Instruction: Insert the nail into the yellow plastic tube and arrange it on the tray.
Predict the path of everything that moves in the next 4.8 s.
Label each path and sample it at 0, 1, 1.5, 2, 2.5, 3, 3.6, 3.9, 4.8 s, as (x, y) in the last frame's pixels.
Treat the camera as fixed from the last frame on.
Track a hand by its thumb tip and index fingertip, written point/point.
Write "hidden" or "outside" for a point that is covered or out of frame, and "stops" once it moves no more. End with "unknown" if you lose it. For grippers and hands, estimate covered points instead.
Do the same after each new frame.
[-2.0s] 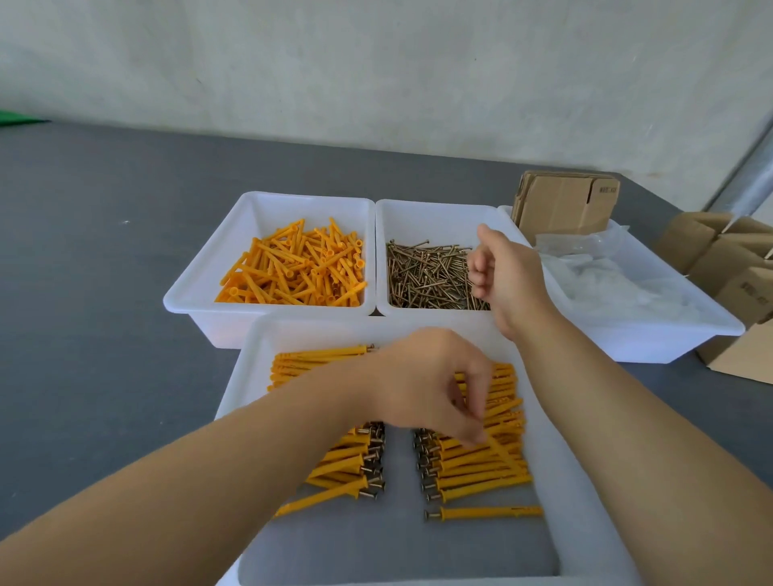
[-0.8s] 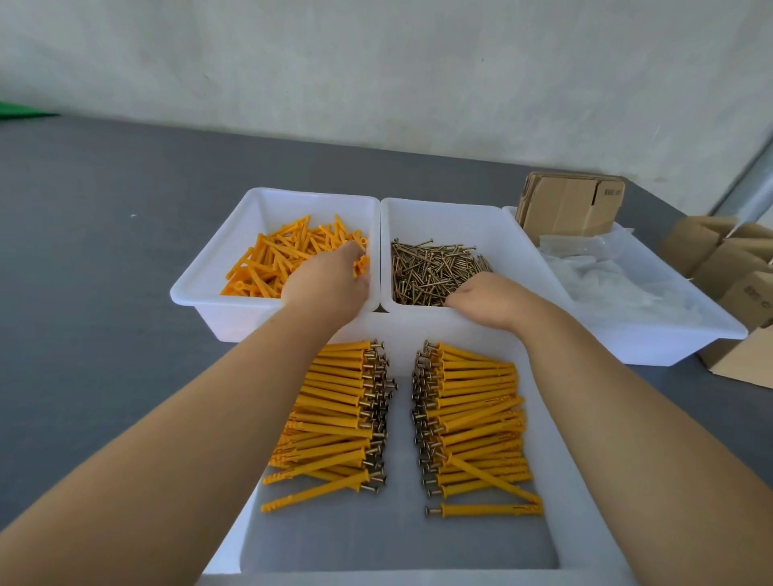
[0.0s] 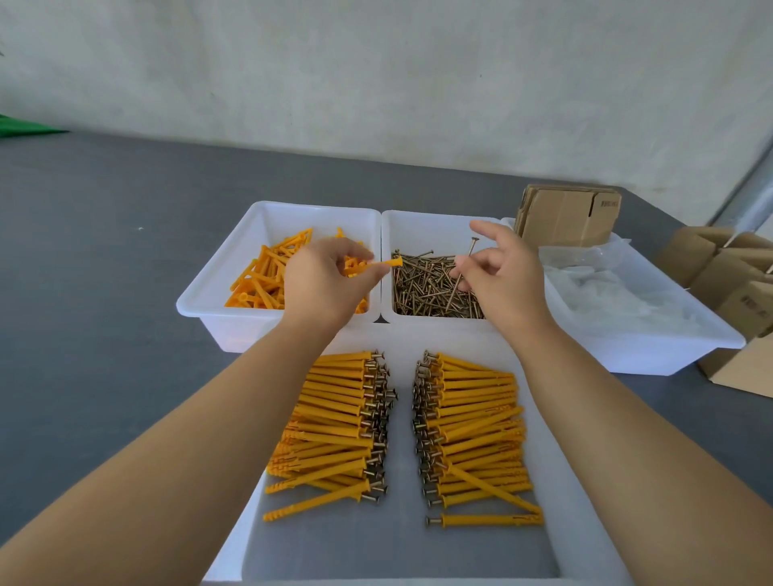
yellow plastic tube: (372, 266) (424, 292) (471, 369) (487, 467) stops
metal nail: (463, 268) (454, 242) (446, 327) hidden hidden hidden hidden hidden hidden
yellow plastic tube: hidden hidden hidden hidden hidden hidden (352, 267) (382, 257) (411, 356)
metal nail: hidden hidden hidden hidden hidden hidden (452, 294) (449, 281) (425, 283)
left hand: (386, 260)/(366, 252) (433, 274)/(446, 303) (456, 343)/(460, 343) (477, 457)/(469, 453) (391, 279)/(385, 281) (357, 294)/(336, 319) (364, 270)/(359, 289) (397, 254)/(386, 246) (435, 299)/(420, 283)
right hand: (464, 255)/(468, 225) (459, 225)/(461, 202) (500, 221)/(465, 239) (498, 235)/(472, 250) (451, 303)/(457, 307) (457, 310)/(471, 330) (459, 278)/(459, 278) (475, 246)/(470, 240) (434, 250)/(426, 254)

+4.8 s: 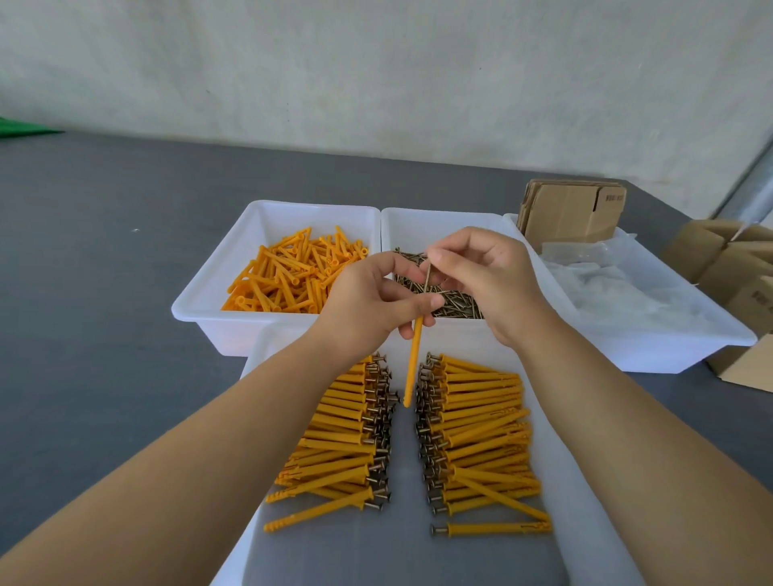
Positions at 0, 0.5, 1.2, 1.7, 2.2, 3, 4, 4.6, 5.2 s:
yellow plastic tube: (413, 359) (498, 433) (498, 485) (508, 560) stops
metal nail: (426, 284) (459, 407) hidden hidden hidden hidden hidden hidden hidden
yellow plastic tube: hidden hidden hidden hidden hidden (402, 345) (498, 456) (498, 493) (498, 493)
metal nail: hidden hidden hidden hidden (446, 300) (464, 269) hidden hidden hidden
left hand: (438, 300)/(421, 284) (483, 433)/(463, 408) (520, 458)/(472, 438) (364, 283)/(344, 307) (355, 291)/(342, 318) (438, 294)/(428, 279) (484, 433)/(466, 414) (486, 370)/(454, 373) (368, 281)/(350, 315)
right hand: (436, 249)/(427, 254) (489, 238)/(470, 256) (463, 261)/(460, 279) (450, 308)/(461, 322) (439, 303)/(445, 316) (490, 233)/(480, 227) (492, 235)/(473, 243) (461, 284)/(466, 301) (447, 304)/(463, 329)

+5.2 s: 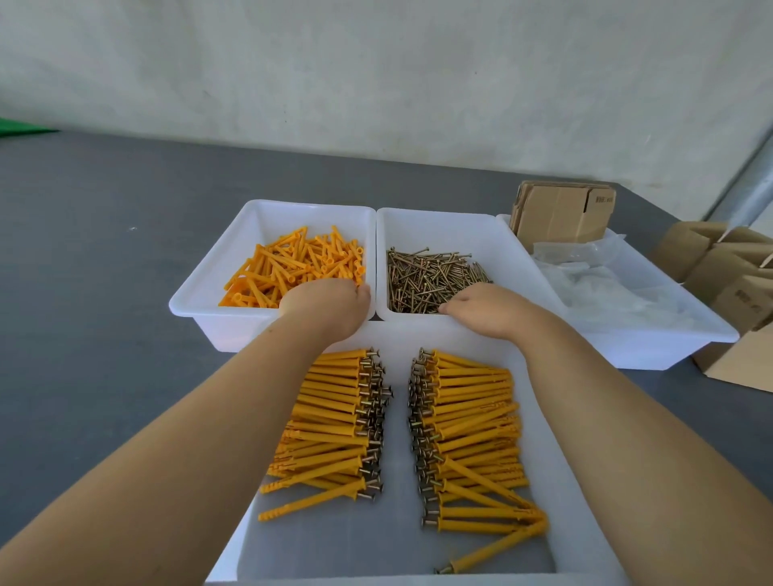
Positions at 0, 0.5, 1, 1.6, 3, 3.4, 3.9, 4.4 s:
yellow plastic tube: hidden (348, 277) (320, 237) (417, 295) (410, 292) (405, 339) (518, 465) (490, 467)
metal nail: hidden (435, 299) (436, 261) (458, 258) (442, 260) (426, 282) hidden hidden
left hand: (363, 279)/(345, 312) (359, 269)/(356, 265) (333, 205)/(348, 214) (413, 298)/(414, 293) (413, 289)/(413, 274) (430, 296)/(435, 269) (504, 437)/(480, 418) (465, 338)/(441, 348)
right hand: (440, 302)/(455, 326) (431, 307)/(429, 304) (461, 248)/(456, 249) (434, 247)/(434, 248) (473, 221)/(465, 224) (476, 214)/(447, 234) (488, 231)/(465, 247) (449, 282)/(458, 303)

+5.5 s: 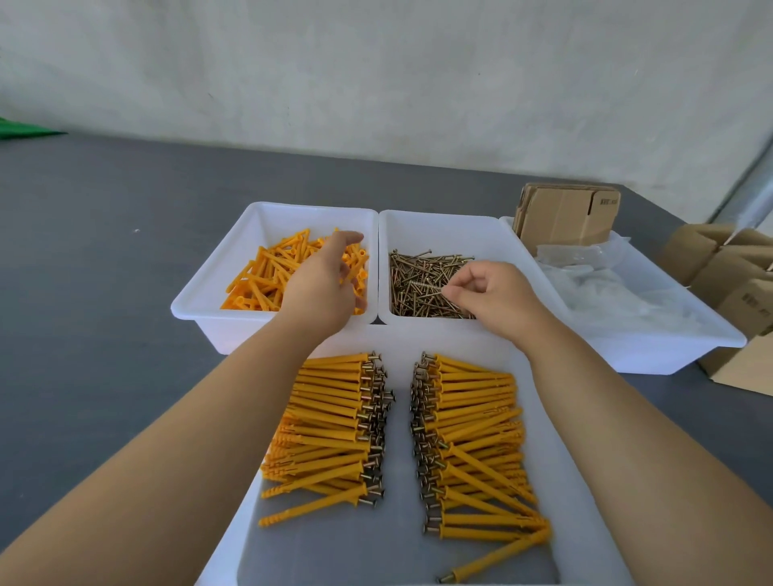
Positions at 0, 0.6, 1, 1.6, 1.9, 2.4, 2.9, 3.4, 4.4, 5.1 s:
yellow plastic tube: (353, 271) (370, 262) (384, 261) (399, 339) (399, 336) (485, 388) (490, 452) (491, 497) stops
metal nail: (432, 286) (439, 263) (454, 252) (455, 256) (444, 261) (464, 339) hidden hidden hidden hidden
left hand: (337, 281)/(357, 235) (354, 271)/(382, 233) (393, 257)/(393, 234) (428, 304)/(441, 297) (425, 294)/(423, 269) (465, 353)/(473, 340) (471, 433)/(485, 434) (474, 488)/(474, 478) (336, 292)/(330, 307) (344, 254)/(352, 245)
right hand: (441, 290)/(446, 291) (433, 271)/(434, 261) (447, 258)/(441, 250) (465, 240)/(468, 219) (448, 247)/(451, 227) (489, 232)/(465, 242) (487, 237)/(465, 245) (481, 239)/(463, 248) (438, 308)/(453, 315) (440, 312)/(437, 303)

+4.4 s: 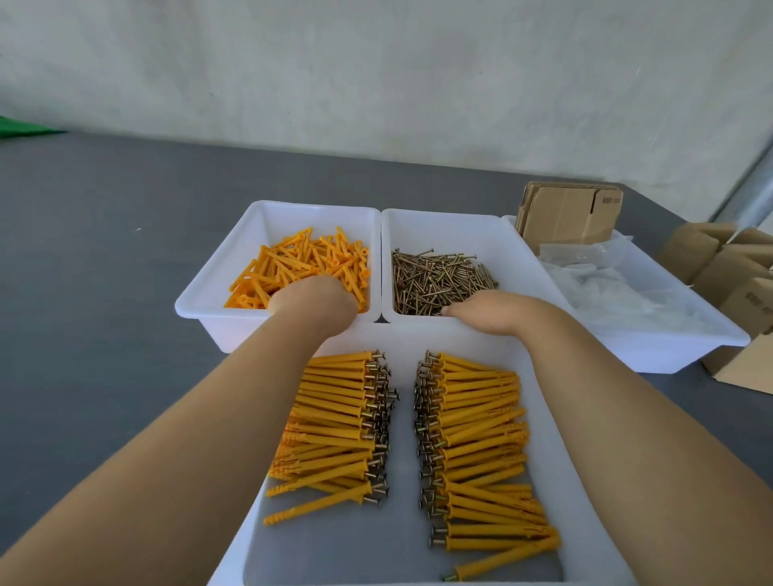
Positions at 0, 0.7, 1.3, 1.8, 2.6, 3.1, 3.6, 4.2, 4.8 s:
yellow plastic tube: hidden (346, 264) (390, 340) (455, 367) (491, 477) stops
metal nail: hidden (442, 310) (444, 270) (448, 317) hidden hidden hidden hidden hidden
yellow plastic tube: hidden hidden hidden hidden hidden hidden hidden (342, 253) (399, 345)
metal nail: hidden hidden hidden hidden hidden hidden hidden (478, 254) (450, 272)
left hand: (339, 290)/(332, 306) (348, 252)/(355, 243) (419, 296)/(416, 290) (449, 321)/(459, 296) (457, 348)/(446, 350) (360, 290)/(344, 313) (359, 289)/(341, 316) (360, 229)/(368, 227) (429, 304)/(428, 289)
right hand: (441, 306)/(456, 313) (444, 310)/(441, 301) (470, 240)/(459, 235) (480, 233)/(455, 247) (459, 288)/(470, 309) (453, 306)/(472, 333) (435, 306)/(438, 317) (482, 246)/(479, 237) (477, 237)/(464, 231)

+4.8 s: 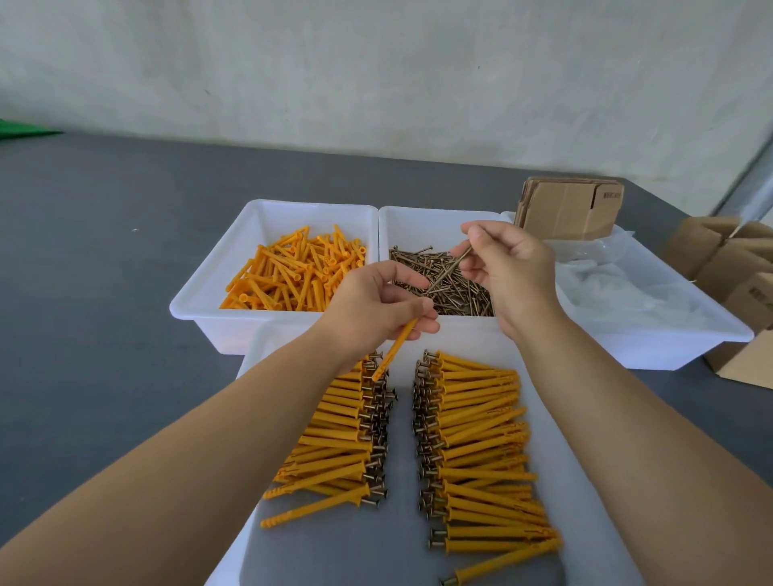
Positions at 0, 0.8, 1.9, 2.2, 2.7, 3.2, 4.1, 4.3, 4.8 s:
yellow plastic tube: (396, 346) (425, 353) hidden hidden hidden hidden hidden hidden hidden
metal nail: (448, 271) (432, 295) hidden hidden hidden hidden hidden hidden hidden
yellow plastic tube: hidden hidden hidden hidden hidden (345, 271) (429, 289) (427, 323) (417, 335)
metal nail: hidden hidden hidden hidden hidden (434, 298) (452, 257) (432, 254) (445, 257)
left hand: (426, 303)/(426, 288) (443, 299)/(439, 268) (476, 362)/(450, 362) (364, 280)/(357, 285) (355, 294)/(337, 319) (358, 268)/(349, 219) (416, 298)/(400, 283) (439, 324)/(426, 292) (424, 316)/(436, 287)
right hand: (475, 234)/(462, 229) (466, 216)/(428, 232) (454, 297)/(473, 320) (443, 303)/(453, 312) (431, 299)/(436, 319) (430, 303)/(431, 306) (453, 252)/(449, 214) (434, 258)/(427, 218) (448, 245)/(459, 211)

